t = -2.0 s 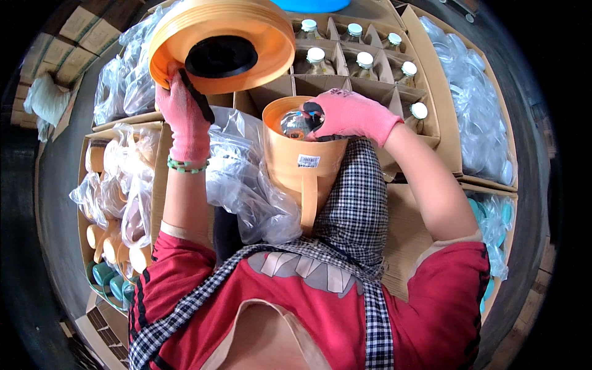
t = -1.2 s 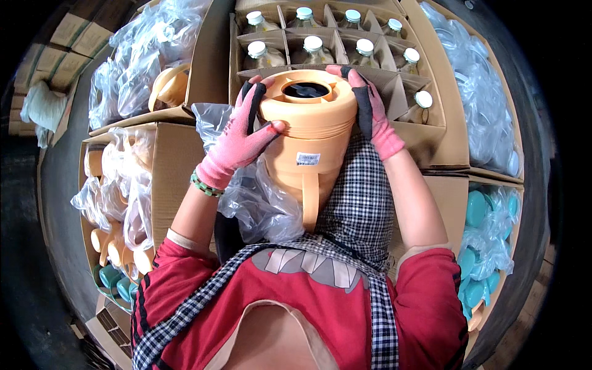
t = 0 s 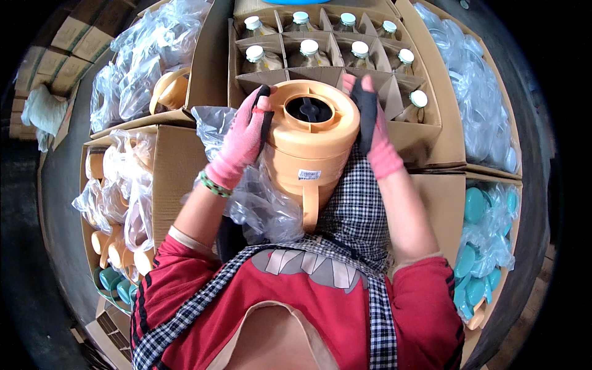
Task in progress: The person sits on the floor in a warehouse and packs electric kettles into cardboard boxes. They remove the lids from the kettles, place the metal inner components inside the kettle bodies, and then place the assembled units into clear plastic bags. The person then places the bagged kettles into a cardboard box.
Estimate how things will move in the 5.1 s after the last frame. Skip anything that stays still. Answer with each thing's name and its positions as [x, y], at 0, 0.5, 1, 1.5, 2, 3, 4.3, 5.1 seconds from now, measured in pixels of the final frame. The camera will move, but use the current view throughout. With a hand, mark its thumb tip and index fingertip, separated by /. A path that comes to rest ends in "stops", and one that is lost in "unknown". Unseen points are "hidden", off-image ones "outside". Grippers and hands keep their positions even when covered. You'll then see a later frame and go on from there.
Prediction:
orange kettle body: [308, 174] [308, 174] [308, 174] [308, 174] [304, 168] [310, 151] [314, 155] [325, 166]
orange screw-on base with black center: [310, 115] [313, 107] [314, 113] [306, 113] [314, 114] [315, 73] [322, 78] [339, 87]
left hand: [259, 94]/[273, 87] [258, 83]/[271, 84] [281, 108]/[283, 102] [269, 83]/[278, 82] [265, 86]/[285, 90] [252, 62]/[255, 58] [259, 66]/[263, 58] [325, 101]/[313, 97]
right hand: [370, 81]/[347, 77] [345, 78]/[335, 80] [333, 82]/[314, 86] [358, 105]/[346, 97] [305, 211]/[309, 214] [347, 34]/[321, 46] [375, 35]/[342, 49] [345, 48]/[319, 59]

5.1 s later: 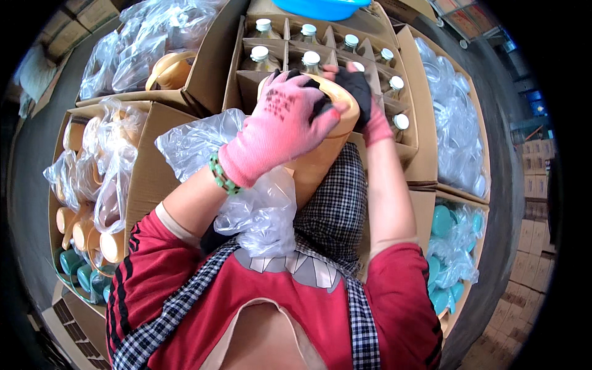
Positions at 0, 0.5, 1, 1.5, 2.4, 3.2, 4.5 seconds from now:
orange kettle body: [316, 163] [313, 179] [311, 173] [306, 171] [308, 169] [304, 180] [302, 181]
orange screw-on base with black center: [335, 97] [323, 99] [313, 100] [318, 107] [310, 106] [308, 135] [313, 136]
left hand: [331, 104]/[319, 100] [343, 121]/[327, 107] [337, 116]/[320, 107] [315, 114]/[306, 106] [322, 111]/[308, 108] [280, 90]/[298, 105] [282, 94]/[292, 105]
right hand: [348, 65]/[322, 69] [347, 74]/[322, 82] [329, 71]/[306, 78] [358, 79]/[336, 85] [344, 83]/[323, 91] [312, 136]/[323, 126] [275, 221]/[262, 213]

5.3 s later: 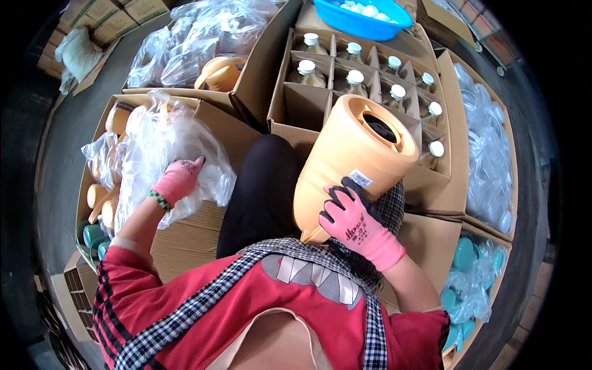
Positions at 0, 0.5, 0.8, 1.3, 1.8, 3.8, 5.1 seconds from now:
orange kettle body: [338, 171] [345, 182] [345, 182] [345, 182] [345, 182] [316, 148] [328, 145]
clear plastic bag: [171, 153] [257, 103] [297, 124] [328, 33] [341, 150] [303, 177] [314, 187]
left hand: [196, 181]/[200, 156] [260, 180]/[259, 173] [249, 199]/[285, 164] [297, 60]/[298, 47] [285, 239]/[297, 233] [256, 179]/[260, 163] [292, 185]/[294, 198]
right hand: [331, 224]/[329, 219] [341, 222]/[324, 184] [346, 170]/[344, 147] [416, 109]/[412, 92] [359, 249]/[352, 242] [370, 245]/[360, 233] [368, 246]/[374, 244]

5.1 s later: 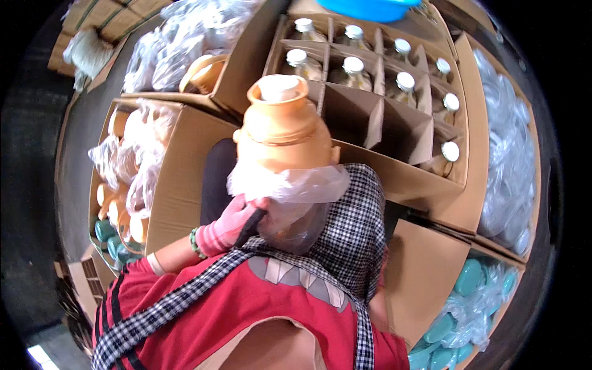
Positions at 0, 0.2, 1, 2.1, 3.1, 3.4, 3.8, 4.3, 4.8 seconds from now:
orange kettle body: [287, 162] [251, 181] [235, 209] [246, 217] [234, 216] [230, 216] [236, 209] [243, 201] [259, 209]
clear plastic bag: [291, 199] [280, 207] [270, 227] [285, 241] [286, 240] [278, 239] [285, 233] [289, 225] [294, 227]
orange cup lid: hidden [410, 221] [333, 127] [261, 196] [297, 171] [312, 167] [320, 158] [313, 149] [358, 159]
left hand: [263, 199]/[267, 212] [260, 208]/[270, 209] [271, 264]/[289, 239] [273, 270]/[291, 244] [276, 276]/[293, 237] [274, 277]/[293, 242] [275, 270]/[290, 238] [274, 250]/[289, 225] [280, 296]/[297, 257]
right hand: [369, 251]/[377, 249] [417, 241]/[422, 239] [367, 135]/[367, 139] [271, 244]/[303, 137] [300, 205]/[308, 77] [297, 192]/[334, 73] [319, 192]/[343, 78] [291, 153]/[345, 78] [308, 255]/[307, 238]

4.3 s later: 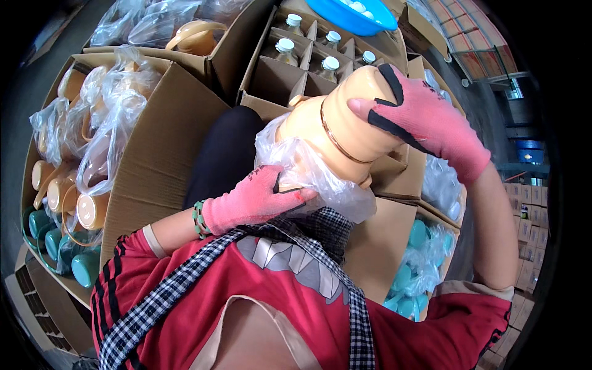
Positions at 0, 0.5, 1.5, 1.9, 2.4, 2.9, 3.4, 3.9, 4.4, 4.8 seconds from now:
orange kettle body: [310, 143] [304, 157] [317, 184] hidden hidden hidden hidden hidden [161, 29] [154, 39]
clear plastic bag: [314, 178] [302, 186] [327, 224] hidden hidden hidden hidden hidden [153, 45] [167, 25]
orange cup lid: [363, 113] [375, 128] [386, 173] hidden hidden hidden hidden hidden [165, 2] [148, 33]
pink kettle: hidden hidden hidden [132, 30] [155, 32] [130, 4] [45, 74] [44, 173] [50, 181] [39, 160]
clear plastic bag: hidden hidden hidden [128, 24] [153, 23] [132, 12] [35, 82] [27, 172] [34, 181] [22, 159]
left hand: [310, 198]/[303, 182] [306, 250]/[312, 212] [277, 131]/[278, 112] [309, 83]/[313, 45] [189, 26]/[184, 35] outside unknown
right hand: [363, 110]/[386, 76] [319, 210]/[312, 196] [348, 233]/[342, 220] unknown

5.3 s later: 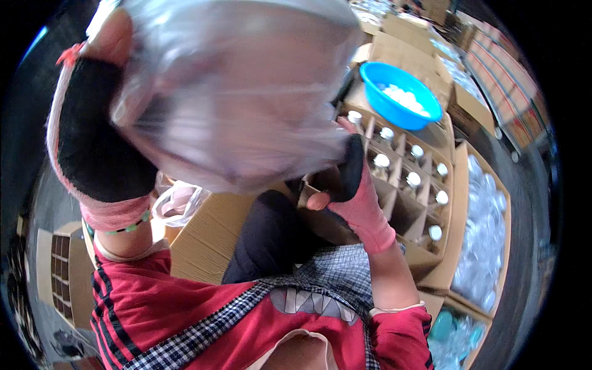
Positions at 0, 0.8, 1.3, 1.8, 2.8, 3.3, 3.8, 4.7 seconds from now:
pink kettle: [236, 92] [342, 228] [356, 239] [336, 232] [395, 283] [391, 287] [383, 280] [405, 199]
clear plastic bag: [227, 102] [314, 270] [327, 285] [305, 270] [351, 273] [350, 281] [333, 268] [339, 266]
left hand: [78, 95]/[116, 43] [264, 209]/[278, 201] [285, 252]/[305, 228] [373, 217]/[384, 216] [358, 233]/[361, 205] [352, 235]/[360, 209] [332, 238]/[343, 211] [304, 293]/[318, 288]
right hand: [308, 199]/[350, 124] [381, 239]/[392, 222] [384, 268]/[393, 250] [350, 250]/[387, 191] [417, 321]/[462, 273] [436, 305]/[451, 274] [459, 286]/[451, 284] [425, 236]/[436, 223]

